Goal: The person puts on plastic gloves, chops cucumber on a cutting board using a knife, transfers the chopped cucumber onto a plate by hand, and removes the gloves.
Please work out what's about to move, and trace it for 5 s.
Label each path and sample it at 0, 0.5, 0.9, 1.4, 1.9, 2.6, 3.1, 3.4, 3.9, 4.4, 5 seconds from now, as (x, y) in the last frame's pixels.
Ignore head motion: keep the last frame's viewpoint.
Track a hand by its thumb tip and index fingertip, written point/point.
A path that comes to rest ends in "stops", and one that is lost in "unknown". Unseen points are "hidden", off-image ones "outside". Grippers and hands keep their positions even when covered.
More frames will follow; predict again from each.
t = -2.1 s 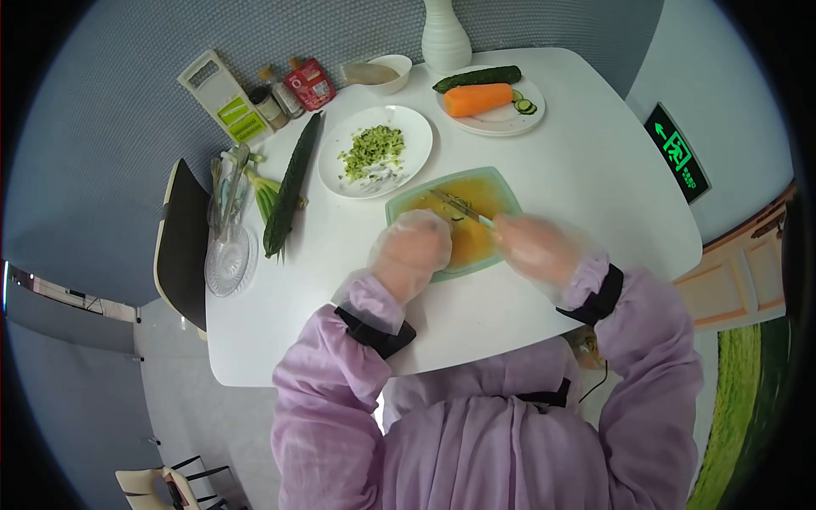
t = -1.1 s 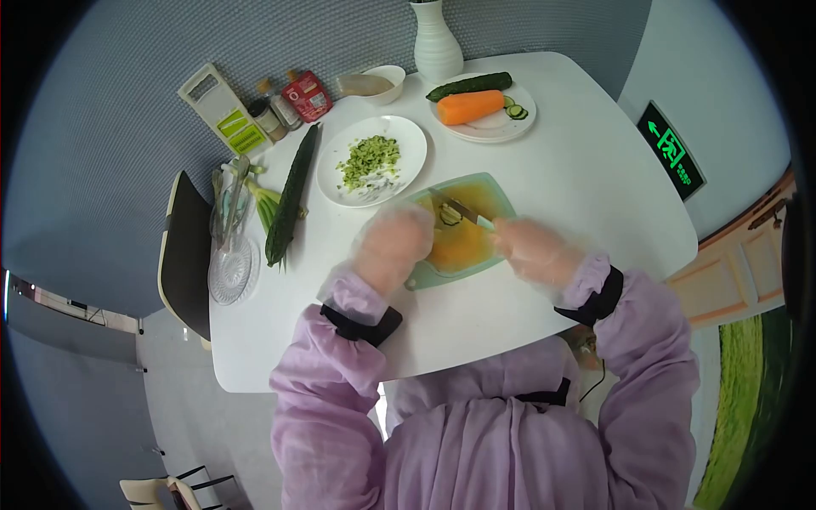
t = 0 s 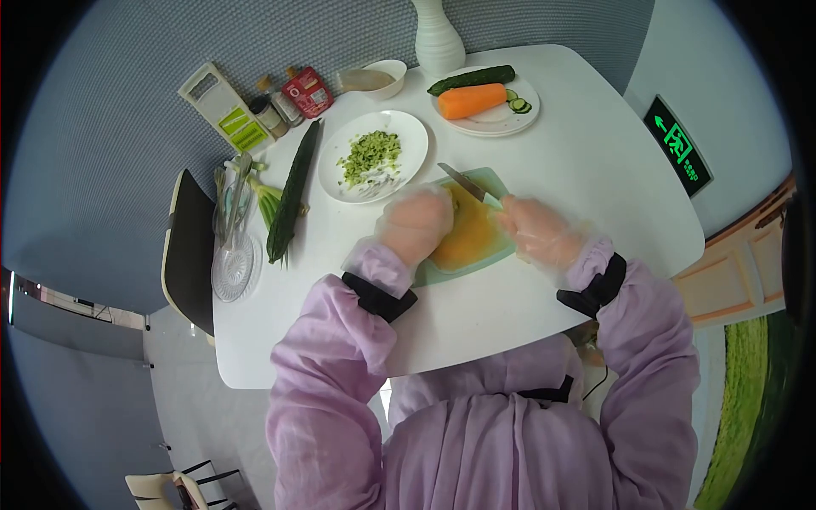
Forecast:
knife with mint-green handle: (485, 198) (480, 209) (477, 210) (477, 211) (473, 216) (474, 210) (475, 220) (472, 214) (470, 220) (471, 217) (469, 224)
left hand: (440, 207)/(434, 211) (435, 211)/(432, 211) (439, 217)/(426, 214) (428, 221)/(419, 216) (431, 231)/(424, 228) (437, 225)/(431, 226) (436, 223)/(433, 221) (433, 224)/(431, 221) stops
right hand: (498, 219)/(513, 218) (501, 240)/(506, 237) (496, 237)/(503, 236) (491, 236)/(505, 235) (488, 241)/(499, 239) (494, 235)/(495, 231) (496, 245)/(497, 241) (490, 239)/(494, 234) (491, 249)/(497, 246) stops

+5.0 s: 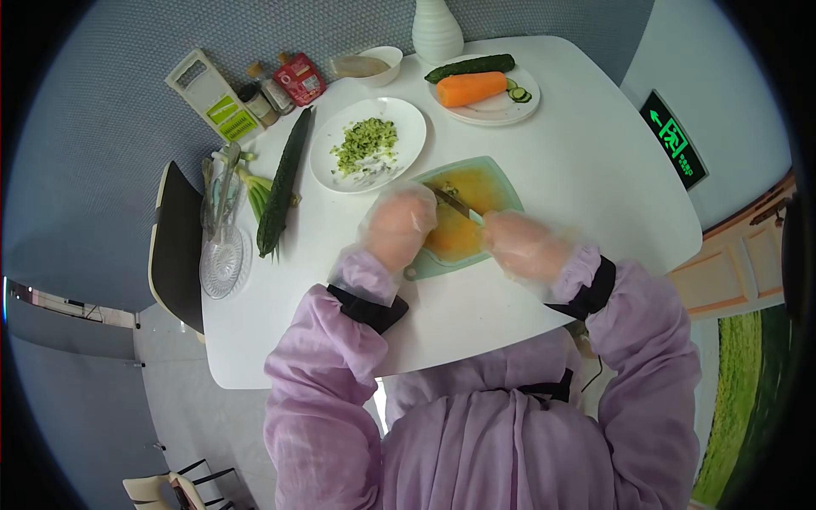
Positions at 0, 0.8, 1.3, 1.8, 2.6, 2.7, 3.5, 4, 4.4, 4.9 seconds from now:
knife with mint-green handle: (471, 214) (465, 215) (462, 209) (462, 221) (457, 221) (456, 216) (478, 203) (476, 193) (480, 199) (516, 184)
left hand: (429, 213)/(431, 214) (422, 223)/(430, 220) (415, 226)/(425, 221) (415, 230)/(422, 223) (413, 231)/(420, 230) (411, 230)/(416, 230) (450, 200)/(442, 204) (442, 201)/(439, 198) (459, 201)/(453, 208) (440, 193)/(438, 188)
right hand: (491, 243)/(498, 241) (482, 240)/(492, 240) (483, 239)/(487, 233) (483, 249)/(488, 245) (484, 254)/(489, 247) (479, 246)/(485, 240) (484, 213)/(493, 233) (514, 213)/(511, 208) (521, 213)/(515, 206) (565, 200)/(566, 194)

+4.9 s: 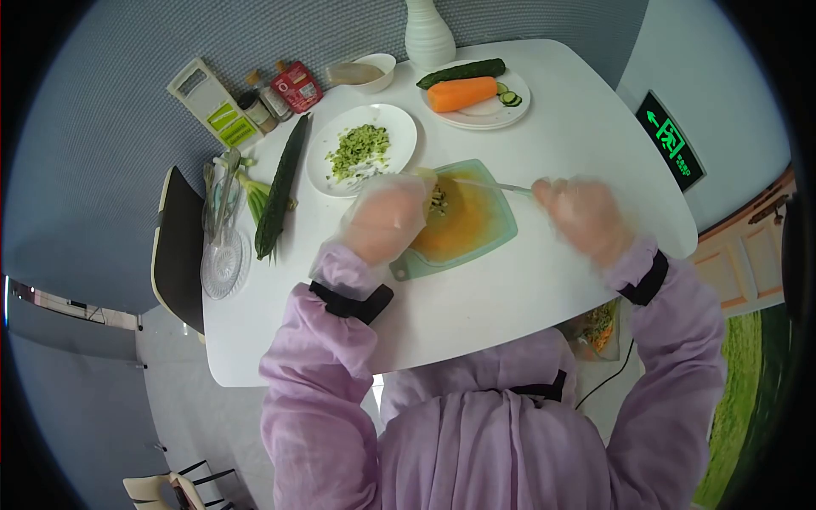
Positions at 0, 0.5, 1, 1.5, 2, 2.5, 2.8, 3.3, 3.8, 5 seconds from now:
knife with mint-green handle: (501, 186) (481, 181) (478, 183) (480, 184) (473, 192) (475, 189) (479, 189) (474, 192) (460, 204) (449, 215)
left hand: (426, 197)/(425, 191) (411, 201)/(402, 200) (425, 200)/(419, 197) (424, 207)/(417, 197) (409, 225)/(400, 216) (419, 203)/(411, 199) (424, 200)/(415, 193) (404, 217)/(405, 212) (416, 223)/(400, 219) (404, 227)/(402, 226)
right hand: (550, 202)/(551, 196) (501, 194)/(513, 191) (499, 197)/(511, 194) (500, 199)/(513, 195) (492, 207)/(506, 203) (494, 204)/(509, 200) (498, 204)/(514, 202) (494, 208)/(511, 205) (480, 218)/(496, 216) (469, 236)/(473, 234)

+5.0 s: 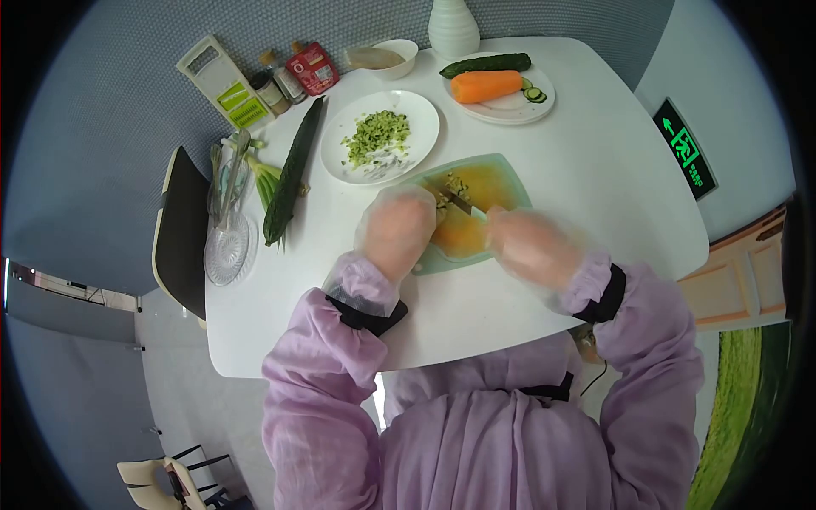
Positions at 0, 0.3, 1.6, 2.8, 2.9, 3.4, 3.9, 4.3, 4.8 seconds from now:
knife with mint-green handle: (473, 210) (468, 220) (459, 220) (453, 228) (467, 219) (489, 180) (495, 168) (493, 168) (489, 173)
left hand: (425, 220)/(421, 218) (421, 223)/(421, 221) (413, 230)/(411, 227) (412, 238)/(403, 234) (414, 234)/(404, 234) (413, 225)/(404, 226) (420, 226)/(406, 225) (422, 222)/(410, 218) (422, 222)/(411, 219)
right hand: (493, 233)/(496, 231) (489, 239)/(496, 240) (487, 242)/(493, 244) (482, 259)/(487, 257) (494, 252)/(496, 251) (511, 199)/(521, 198) (521, 177)/(529, 174) (520, 176)/(527, 169) (514, 166)/(517, 166)

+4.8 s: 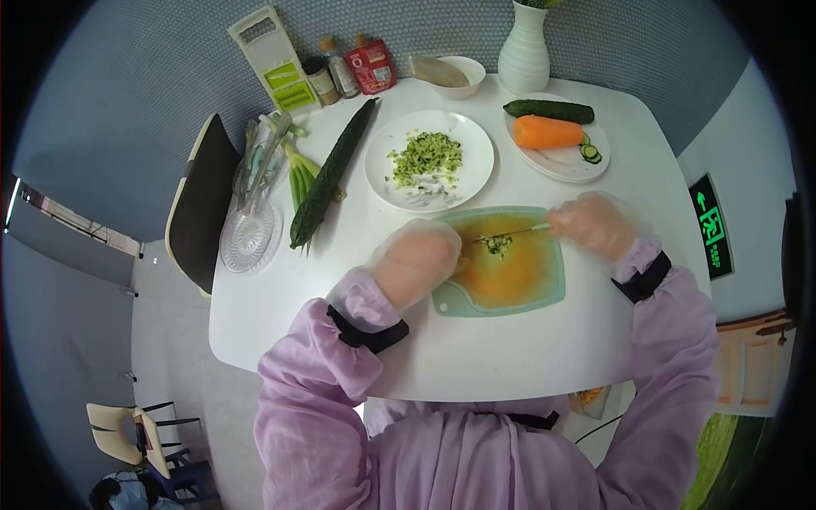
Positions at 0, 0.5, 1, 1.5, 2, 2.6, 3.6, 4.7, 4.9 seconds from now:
knife with mint-green handle: (532, 228) (543, 234) (545, 255) (534, 263) (518, 279) (509, 284) (477, 158) (533, 214) (541, 248)
bunch of cut cucumber pieces: (496, 244) (496, 244) (501, 249) (506, 247) (507, 247) (504, 248) (459, 138) (452, 154) hidden
left hand: (458, 267)/(447, 259) (463, 266)/(448, 260) (478, 264)/(473, 234) (484, 235)/(490, 220) (495, 225)/(502, 224) (498, 219)/(507, 216) (445, 132)/(454, 111) (440, 137)/(435, 134) (470, 166)/(458, 171)
right hand: (558, 229)/(560, 228) (566, 243)/(571, 240) (561, 275)/(567, 275) (544, 302)/(547, 293) (515, 314)/(527, 317) (499, 307)/(509, 316) (478, 149)/(481, 167) (545, 239)/(562, 246) (557, 270)/(568, 268)

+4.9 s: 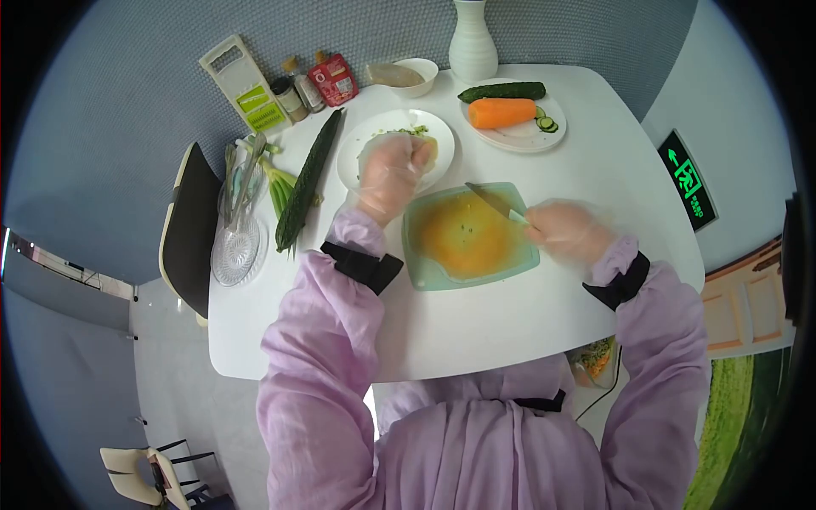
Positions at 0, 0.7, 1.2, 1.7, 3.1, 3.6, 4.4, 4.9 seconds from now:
knife with mint-green handle: (510, 214) (504, 246) (476, 267) (440, 198) (436, 146) (437, 153) (460, 153) (496, 204)
left hand: (428, 146)/(418, 154) (446, 196)/(452, 204) (444, 194)/(457, 192) (379, 123)/(409, 126) (392, 151)/(411, 124) (408, 163)/(422, 128) (392, 137)/(375, 141) (424, 171)/(411, 172)
right hand: (529, 231)/(540, 229) (516, 270)/(531, 273) (472, 293)/(488, 307) (434, 218)/(448, 236) (462, 172)/(445, 160) (464, 173)/(441, 157) (477, 175)/(479, 177) (520, 216)/(532, 212)

